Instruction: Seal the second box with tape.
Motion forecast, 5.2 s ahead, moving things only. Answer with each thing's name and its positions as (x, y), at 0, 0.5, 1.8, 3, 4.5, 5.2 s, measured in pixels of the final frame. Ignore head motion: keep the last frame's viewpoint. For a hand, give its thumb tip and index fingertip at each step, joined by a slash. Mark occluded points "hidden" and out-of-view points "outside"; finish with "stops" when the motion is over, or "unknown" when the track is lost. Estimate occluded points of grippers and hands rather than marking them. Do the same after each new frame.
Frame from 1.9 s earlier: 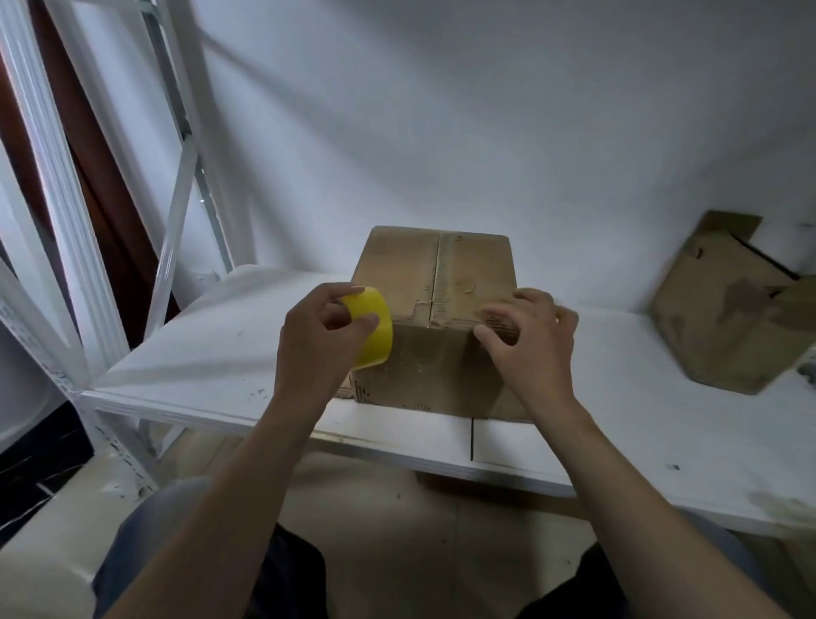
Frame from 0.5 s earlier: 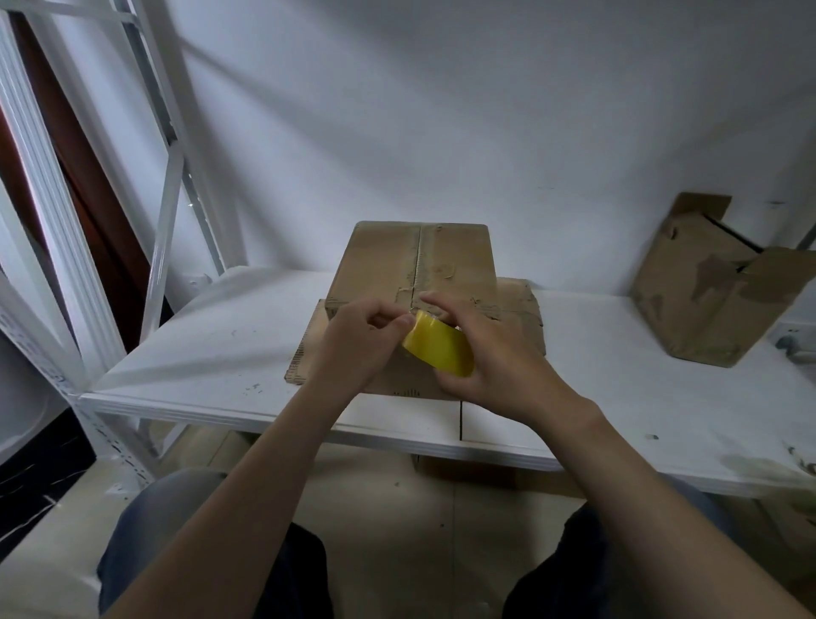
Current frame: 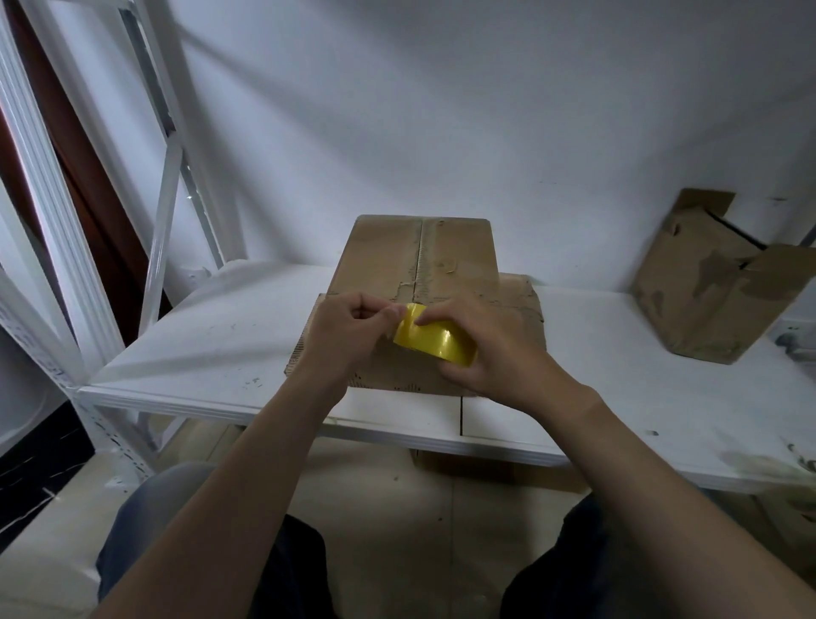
yellow tape roll: (433, 336) (473, 323) (525, 314) (533, 330) (522, 318) (522, 318)
left hand: (403, 304)/(399, 309) (387, 296)/(387, 303) (316, 288)/(322, 295) (544, 301)/(516, 264) (371, 255)/(361, 240) (414, 310)/(399, 260)
right hand: (435, 366)/(419, 318) (479, 350)/(446, 319) (527, 336)/(509, 312) (540, 338)/(522, 313) (452, 270)/(455, 249) (421, 316)/(427, 269)

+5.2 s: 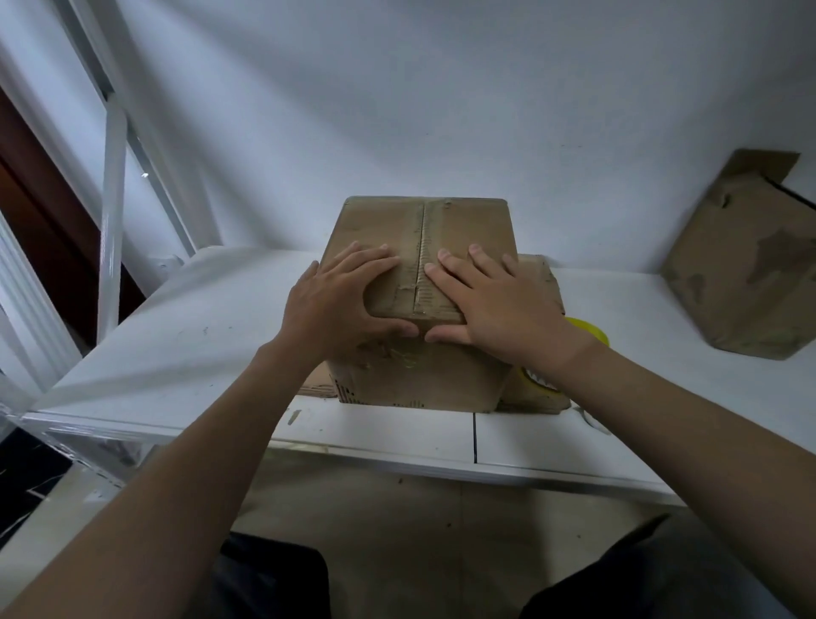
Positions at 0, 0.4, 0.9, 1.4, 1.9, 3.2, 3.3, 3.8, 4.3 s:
yellow tape roll: (571, 347) (571, 347) (571, 347) (604, 376) (529, 388) (426, 376) (431, 361) (373, 372) (415, 408)
cardboard box with white label: (420, 303) (417, 302) (417, 303) (412, 298) (378, 310) (351, 305) (356, 296) (342, 306) (347, 311)
left hand: (417, 325)/(395, 255) (321, 286)/(320, 274) (409, 305)/(388, 273) (538, 311)/(530, 297) (466, 331)/(455, 334) (394, 322)/(378, 313) (405, 305)/(390, 301) (342, 317)/(335, 297) (365, 339)/(349, 316)
right hand: (426, 332)/(431, 265) (426, 334)/(430, 265) (434, 332)/(457, 269) (573, 353)/(589, 367) (497, 377)/(515, 364) (441, 392)/(441, 353) (451, 373)/(455, 343) (391, 372)/(401, 361) (412, 387)/(428, 380)

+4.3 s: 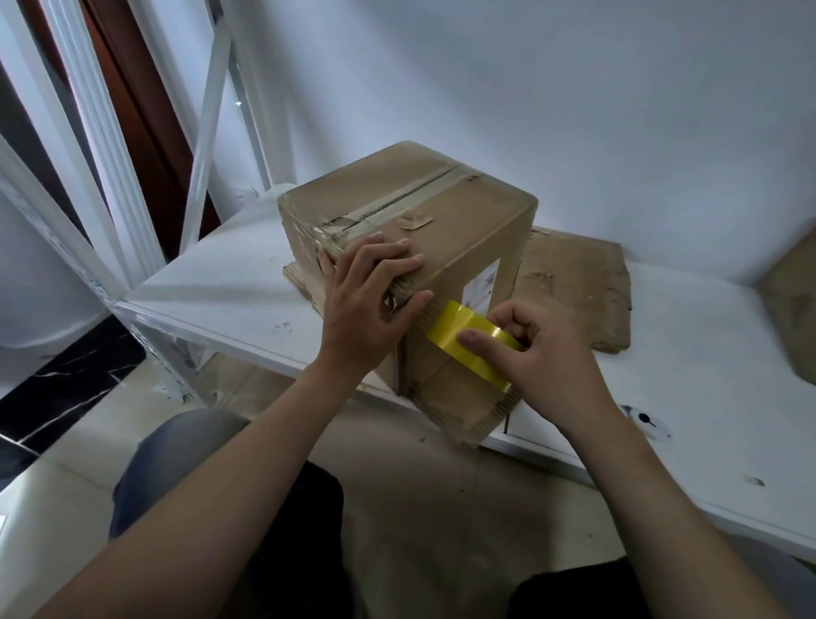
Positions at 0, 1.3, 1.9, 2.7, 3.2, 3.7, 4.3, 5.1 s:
yellow tape roll: (473, 343) (469, 340) (485, 342) (494, 354) (503, 370) (499, 389) (506, 407) (458, 403)
small white box cutter: (646, 421) (646, 421) (612, 394) (539, 337) (478, 337) (537, 294) (587, 414) (582, 416)
left hand: (423, 285)/(411, 261) (403, 326)/(385, 294) (466, 340)/(459, 334) (484, 344)/(459, 328) (483, 351)/(472, 332) (479, 361)/(474, 351) (517, 394)/(509, 371) (470, 391)/(465, 361)
right hand: (465, 334)/(481, 334) (467, 335)/(473, 324) (635, 407)/(619, 399) (526, 341)/(518, 327) (463, 335)/(453, 325) (537, 292)/(523, 288) (587, 414)/(589, 400) (427, 309)/(416, 258)

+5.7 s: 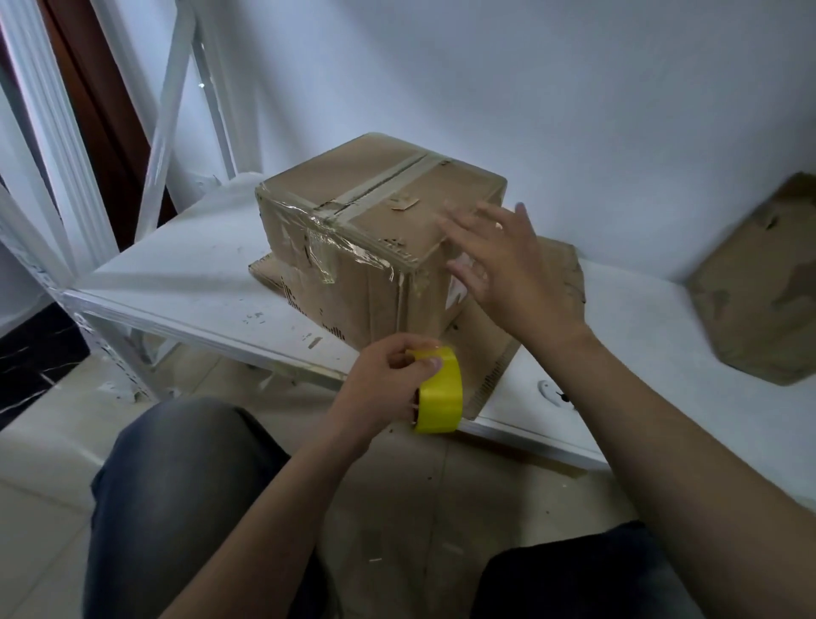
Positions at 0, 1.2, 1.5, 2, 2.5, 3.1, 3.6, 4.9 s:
yellow tape roll: (435, 389) (509, 427) (501, 435) (487, 453) (498, 446) (507, 461) (508, 468) (515, 446)
left hand: (435, 361)/(442, 346) (499, 402)/(490, 335) (490, 385)/(491, 342) (490, 389)/(499, 369) (493, 395)/(488, 377) (496, 381)/(503, 364) (497, 380)/(475, 367) (510, 395)/(508, 388)
right hand: (443, 268)/(442, 217) (497, 371)/(492, 357) (506, 359)/(505, 362) (502, 359)/(500, 361) (494, 369)/(485, 352) (497, 373)/(564, 278) (510, 380)/(518, 395) (515, 396)/(515, 389)

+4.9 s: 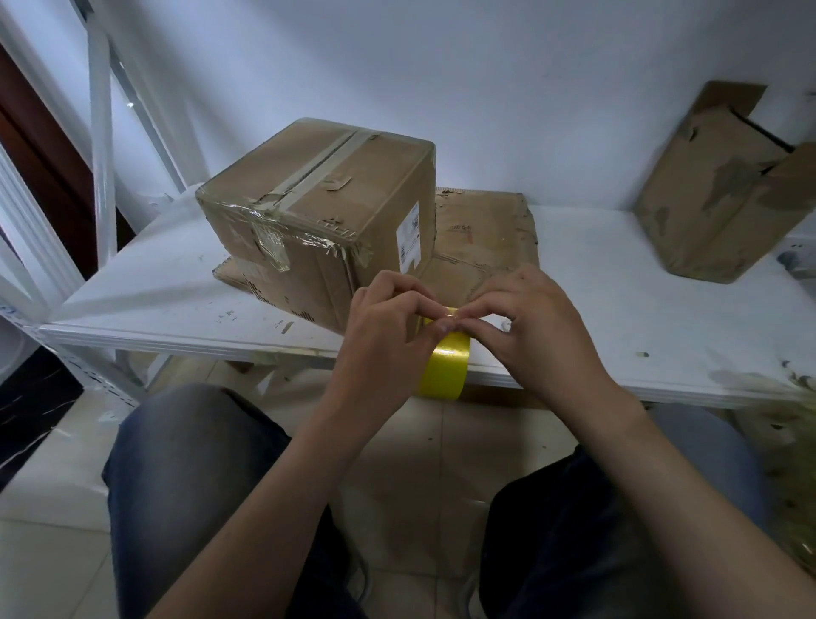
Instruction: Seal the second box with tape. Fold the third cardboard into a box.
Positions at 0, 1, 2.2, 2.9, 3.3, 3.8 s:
yellow tape roll: (444, 356) (561, 284) (571, 299) stops
cardboard box with white label: (321, 223) (321, 223) (331, 224) (347, 239) (330, 216) (318, 36)
left hand: (446, 323)/(445, 317) (546, 296)/(537, 281) (282, 196)/(261, 176) (295, 196)/(244, 192) (268, 140)/(211, 127) outside
right hand: (453, 324)/(454, 319) (556, 275)/(566, 248) (299, 231)/(303, 188) (379, 187)/(423, 159) (371, 126)/(411, 110) outside

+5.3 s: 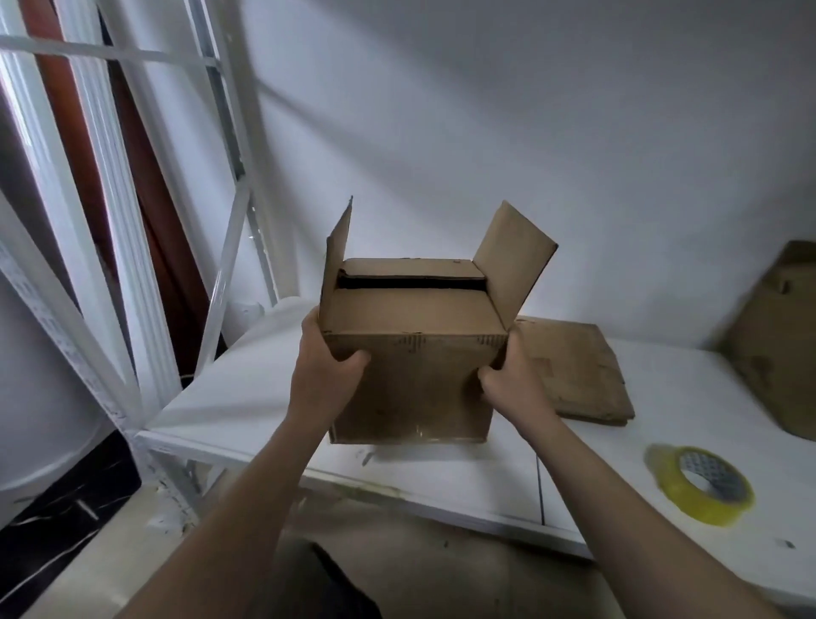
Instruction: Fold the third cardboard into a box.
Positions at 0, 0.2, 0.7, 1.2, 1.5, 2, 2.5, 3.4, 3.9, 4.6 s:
cardboard box with white label: (414, 342) (355, 339) (310, 305) (290, 285) stops
small white box cutter: (621, 492) (621, 492) (621, 492) (621, 492) (621, 492) (621, 492) (627, 453) (658, 458) (677, 462) hidden
stained folding cardboard carton: (561, 370) (561, 370) (561, 370) (561, 370) (561, 370) (561, 370) (552, 358) (586, 345) (597, 353) (584, 310)
left hand: (366, 347)/(327, 306) (304, 349)/(246, 308) (300, 322)/(279, 288) (285, 305)/(265, 261) (318, 335)/(307, 290) (499, 412)/(497, 372) (531, 420)/(532, 386) (532, 330)/(537, 321) (500, 306)/(504, 291) (423, 267)/(427, 256)
right hand: (485, 367)/(488, 327) (405, 353)/(428, 304) (337, 330)/(365, 281) (331, 313)/(337, 268) (390, 336)/(388, 288) (599, 435)/(594, 410) (635, 461)/(603, 448) (581, 378)/(585, 409) (555, 388)/(584, 387) (624, 343)/(613, 345)

